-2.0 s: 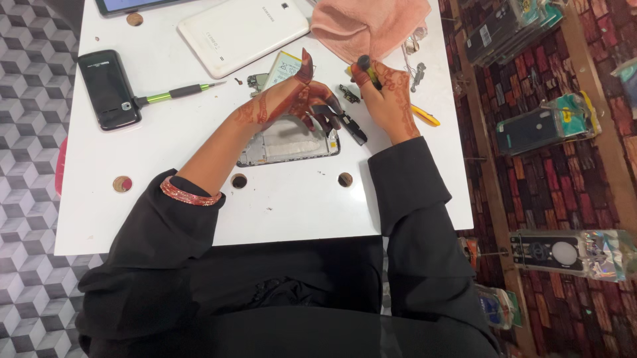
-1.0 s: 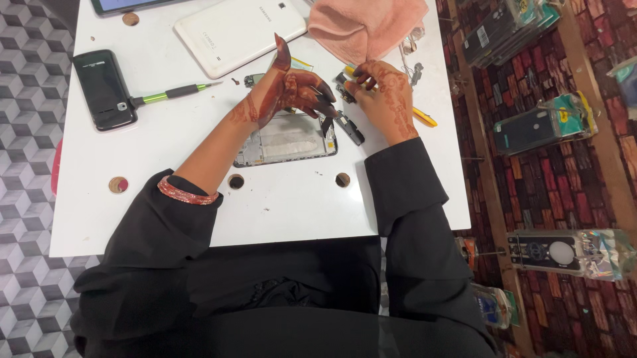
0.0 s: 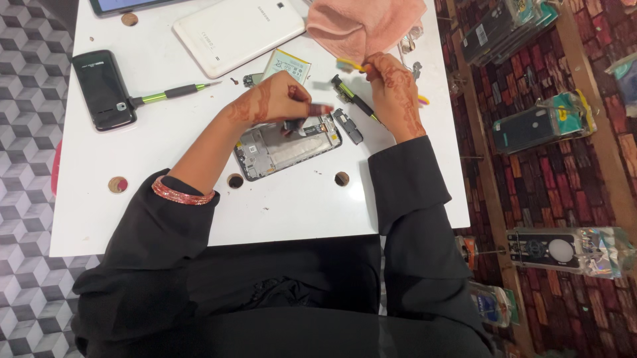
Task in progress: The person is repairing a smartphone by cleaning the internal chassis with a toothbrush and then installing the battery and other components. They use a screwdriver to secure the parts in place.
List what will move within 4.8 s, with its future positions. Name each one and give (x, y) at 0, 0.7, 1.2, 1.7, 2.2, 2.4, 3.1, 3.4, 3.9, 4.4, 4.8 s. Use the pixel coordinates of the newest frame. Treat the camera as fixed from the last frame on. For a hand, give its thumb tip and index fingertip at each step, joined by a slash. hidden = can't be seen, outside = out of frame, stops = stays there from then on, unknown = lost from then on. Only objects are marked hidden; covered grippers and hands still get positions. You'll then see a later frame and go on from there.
yellow toothbrush: (382, 81) (368, 87) stops
left hand: (324, 112)/(293, 128) (313, 163)/(288, 137) (313, 164)/(291, 138) (313, 166)/(302, 125) (316, 147)/(299, 130) (315, 149)/(296, 134) stops
right hand: (372, 69)/(367, 65) (347, 96)/(339, 87) (340, 102)/(337, 95) (342, 104)/(343, 97) (343, 102)/(342, 95) (345, 105)/(344, 100) (344, 104)/(343, 99) (340, 101)/(343, 96) (340, 101)/(345, 97) (341, 103)/(343, 101) (346, 104)/(346, 101)

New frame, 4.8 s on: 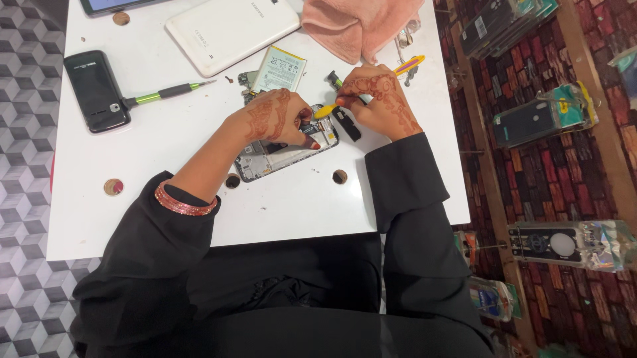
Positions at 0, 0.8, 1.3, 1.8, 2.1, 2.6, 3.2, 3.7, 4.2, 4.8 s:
right hand: (344, 101)/(344, 98) (347, 98)/(348, 95) (341, 100)/(343, 96) (346, 96)/(348, 92) (350, 95)/(349, 90) (350, 103)/(354, 100) (344, 103)/(347, 99) (340, 103)/(340, 96) (346, 115)/(347, 109) (343, 103)/(346, 100)

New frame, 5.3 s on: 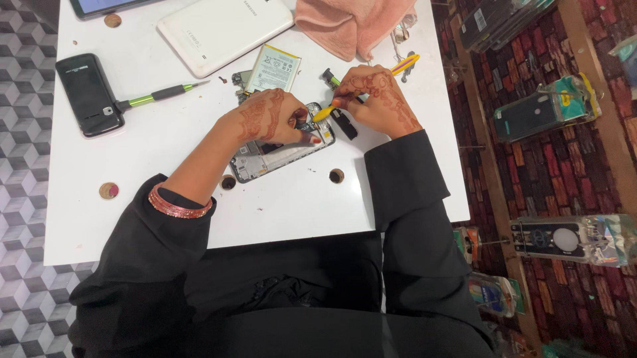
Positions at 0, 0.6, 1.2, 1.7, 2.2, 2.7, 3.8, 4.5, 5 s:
open smartphone chassis: (283, 143) (281, 145) (281, 145) (283, 145) (282, 146) (282, 145) (279, 150) (327, 185) (307, 139)
yellow toothbrush: (366, 88) (364, 91) (364, 92) (365, 94) (365, 102) (368, 99) (373, 68) (377, 70) (350, 96)
left hand: (313, 145)/(291, 132) (303, 135)/(293, 132) (303, 134)/(292, 133) (304, 132)/(287, 133) (304, 132)/(287, 135) (302, 133)/(289, 133) (310, 131)/(320, 113) (311, 154)/(282, 144) (270, 118)/(259, 128)
right hand: (338, 101)/(339, 96) (338, 106)/(340, 102) (336, 110)/(338, 104) (339, 113)/(338, 106) (350, 120)/(344, 115) (348, 115)/(346, 109) (369, 65)/(357, 52) (368, 65)/(361, 52) (333, 106)/(328, 96)

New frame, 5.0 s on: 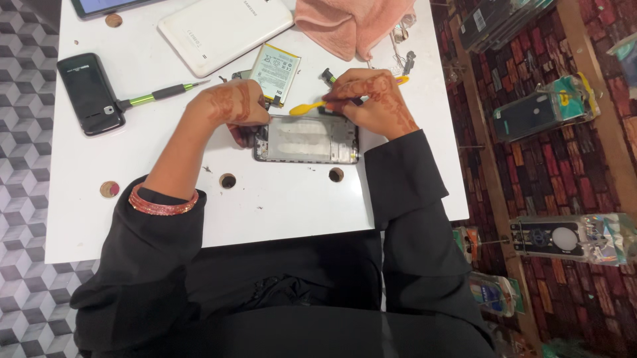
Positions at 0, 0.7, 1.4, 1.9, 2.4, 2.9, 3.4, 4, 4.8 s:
yellow toothbrush: (348, 96) (337, 107) (323, 121) (324, 114) (327, 115) (344, 104) (342, 107) (331, 110) (313, 128)
right hand: (332, 107)/(326, 97) (325, 114)/(314, 105) (311, 131)/(305, 125) (312, 123)/(303, 115) (315, 124)/(306, 116) (328, 111)/(329, 103) (328, 114)/(326, 108) (310, 113)/(307, 103) (304, 128)/(316, 132)

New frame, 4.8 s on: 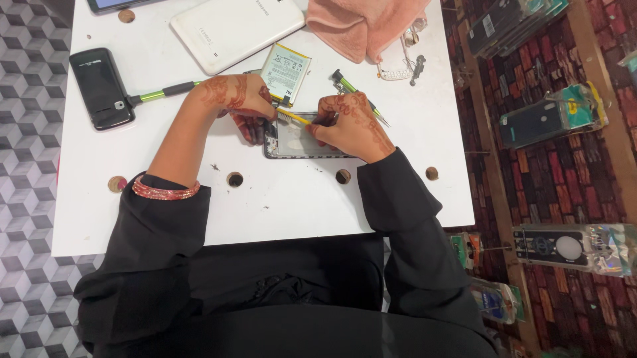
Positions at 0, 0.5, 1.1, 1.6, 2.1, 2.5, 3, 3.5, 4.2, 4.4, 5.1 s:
open smartphone chassis: (315, 135) (315, 135) (314, 136) (316, 136) (314, 137) (312, 145) (305, 147) (296, 144) stops
yellow toothbrush: (323, 128) (325, 129) (327, 129) (325, 131) (327, 149) (329, 133) (330, 125) (353, 121) (349, 101) (337, 117) (367, 119)
left hand: (274, 119)/(274, 121) (273, 120)/(270, 121) (274, 119)/(272, 122) (274, 120)/(271, 124) (273, 119)/(271, 123) (286, 125)/(264, 126) (278, 134)/(257, 102) (265, 132)/(243, 108) (266, 127)/(247, 110) (263, 117)/(244, 113) (261, 122)/(243, 115)
right hand: (314, 128)/(326, 133) (313, 130)/(327, 131) (315, 132)/(331, 128) (312, 132)/(329, 133) (313, 156)/(335, 146) (308, 144)/(312, 136) (317, 137)/(306, 131) (343, 137)/(328, 130) (328, 106)/(325, 97) (319, 125)/(309, 117) (340, 129)/(340, 122)

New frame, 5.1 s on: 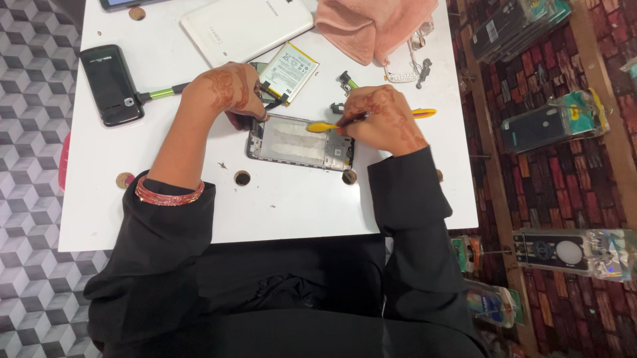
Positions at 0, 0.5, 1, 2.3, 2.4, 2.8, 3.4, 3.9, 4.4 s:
yellow toothbrush: (371, 120) (375, 143) (366, 139) (354, 95) stops
left hand: (263, 121)/(245, 113) (259, 112)/(252, 123) (256, 111)/(249, 122) (294, 137)/(247, 129) (291, 152)/(247, 125) (284, 145)/(252, 124) (272, 126)/(248, 114) (284, 146)/(239, 123) (257, 124)/(247, 119)
right hand: (343, 130)/(344, 123) (356, 157)/(358, 147) (343, 152)/(346, 143) (331, 97)/(324, 88) (333, 93)/(322, 83) (334, 92)/(325, 83) stops

